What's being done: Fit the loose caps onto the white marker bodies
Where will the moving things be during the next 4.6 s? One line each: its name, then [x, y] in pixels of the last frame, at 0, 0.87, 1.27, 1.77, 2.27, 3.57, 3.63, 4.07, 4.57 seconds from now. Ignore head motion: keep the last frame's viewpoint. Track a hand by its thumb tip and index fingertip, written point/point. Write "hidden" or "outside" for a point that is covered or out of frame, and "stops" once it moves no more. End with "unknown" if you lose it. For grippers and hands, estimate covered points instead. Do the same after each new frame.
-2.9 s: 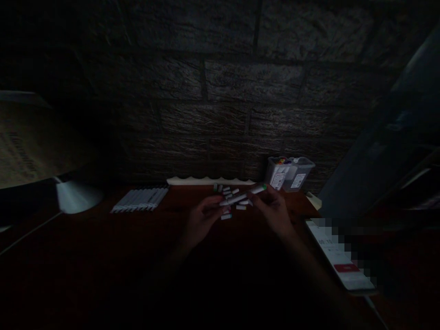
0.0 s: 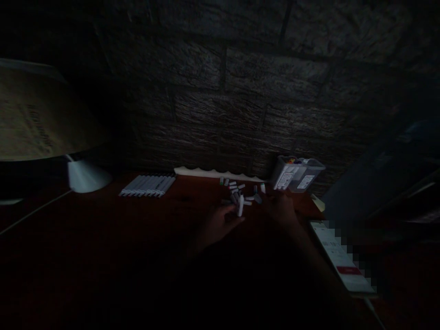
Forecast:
white marker: [241, 205] [216, 181] [221, 186] [230, 193] [235, 199] [244, 201] stops
white cap with green end: hidden hidden hidden [256, 197] [268, 193] [272, 190] [272, 189] [270, 189] [269, 191]
left hand: [244, 218]/[244, 215] [227, 194]/[226, 191] [230, 198]/[230, 197] [236, 205]/[236, 205] [239, 211]/[239, 206] [241, 214]/[242, 210] [241, 214]/[242, 210] [240, 215]/[242, 210] [237, 208]/[240, 205]
right hand: [261, 192]/[262, 198] [229, 193]/[227, 194] unknown

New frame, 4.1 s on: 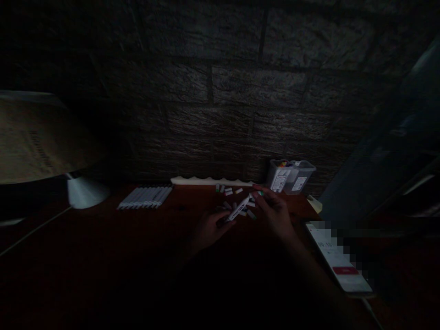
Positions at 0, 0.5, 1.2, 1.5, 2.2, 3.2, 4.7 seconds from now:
white marker: [239, 208] [239, 206] [253, 233] [253, 233] [254, 227] [238, 212] hidden
white cap with green end: [261, 193] [259, 196] [257, 199] [257, 200] hidden [252, 201] hidden
left hand: [235, 221]/[237, 215] [230, 214]/[234, 210] [242, 232]/[240, 236] [243, 231]/[241, 236] [242, 225]/[241, 230] [232, 214]/[233, 213] [229, 210]/[232, 216]
right hand: [255, 195]/[254, 187] [257, 192]/[257, 206] [268, 190]/[250, 208] [267, 192]/[253, 216] [278, 185]/[268, 201] [243, 201]/[242, 211] unknown

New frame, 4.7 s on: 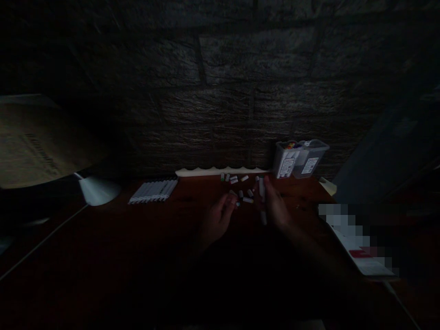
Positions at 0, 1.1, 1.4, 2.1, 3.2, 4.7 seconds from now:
white marker: hidden [265, 214] [264, 211] [256, 214] [241, 244] [234, 207]
left hand: [234, 200]/[238, 205] [238, 203]/[240, 205] [240, 203]/[242, 205] [253, 219]/[255, 217] [254, 234]/[252, 232] [229, 216]/[231, 212]

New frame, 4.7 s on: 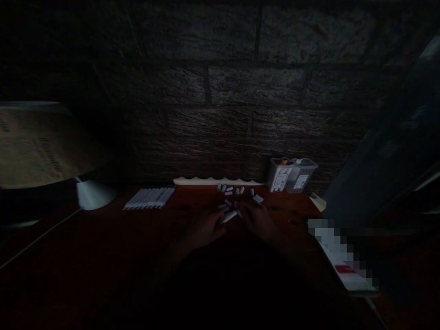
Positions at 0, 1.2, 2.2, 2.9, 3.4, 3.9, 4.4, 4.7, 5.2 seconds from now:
white marker: [229, 216] [213, 197] [210, 204] [205, 201] [204, 204] [211, 207] [207, 206] [213, 207] [223, 210]
left hand: [223, 226]/[225, 221] [216, 200]/[217, 205] [215, 197]/[217, 195] [206, 190]/[211, 190] [204, 191]/[208, 195] [211, 195]/[216, 199] [208, 192]/[213, 195] [214, 194]/[218, 198] [221, 200]/[229, 201]
right hand: [241, 209]/[235, 207] [246, 204]/[241, 203] [226, 242]/[222, 212] [207, 259]/[203, 239] [226, 224]/[226, 211] [241, 213]/[238, 214] [228, 245]/[227, 250] [227, 237]/[226, 240] [225, 239]/[222, 237]

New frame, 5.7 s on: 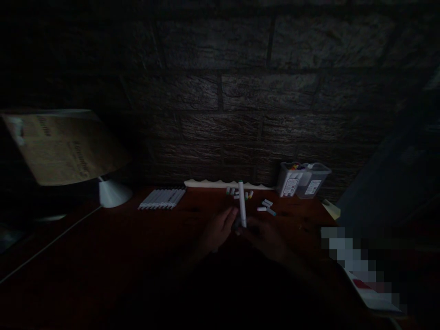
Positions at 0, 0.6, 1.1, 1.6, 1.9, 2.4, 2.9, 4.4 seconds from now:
white marker: [242, 204] [250, 197] [250, 197] [248, 198] [246, 199] [244, 201] stops
left hand: [235, 210]/[240, 217] [239, 213]/[241, 220] [237, 212]/[239, 218] [240, 215]/[242, 220] [240, 218]/[243, 220] [239, 221]/[244, 223] [239, 222]/[244, 224] [233, 205]/[240, 206]
right hand: [240, 228]/[238, 230] [244, 219]/[245, 222] [245, 218]/[244, 221] [244, 220]/[242, 223] [243, 221]/[242, 223] stops

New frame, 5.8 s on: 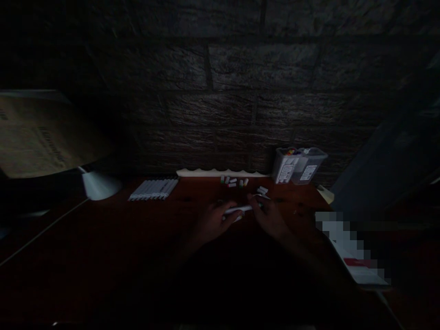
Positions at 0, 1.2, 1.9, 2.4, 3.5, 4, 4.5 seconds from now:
white marker: [238, 210] [236, 216] [236, 217] [235, 228] [239, 219] [240, 206] [244, 217]
left hand: [239, 214]/[240, 208] [241, 219]/[242, 216] [241, 223]/[243, 215] [235, 234]/[244, 223] [245, 223]/[242, 226] [239, 214]/[241, 206] [245, 221]/[249, 216]
right hand: [249, 197]/[249, 210] [244, 204]/[242, 213] [242, 208]/[242, 218] [241, 233]/[234, 230] [251, 205]/[258, 222] [249, 198]/[253, 215] [254, 201]/[262, 218]

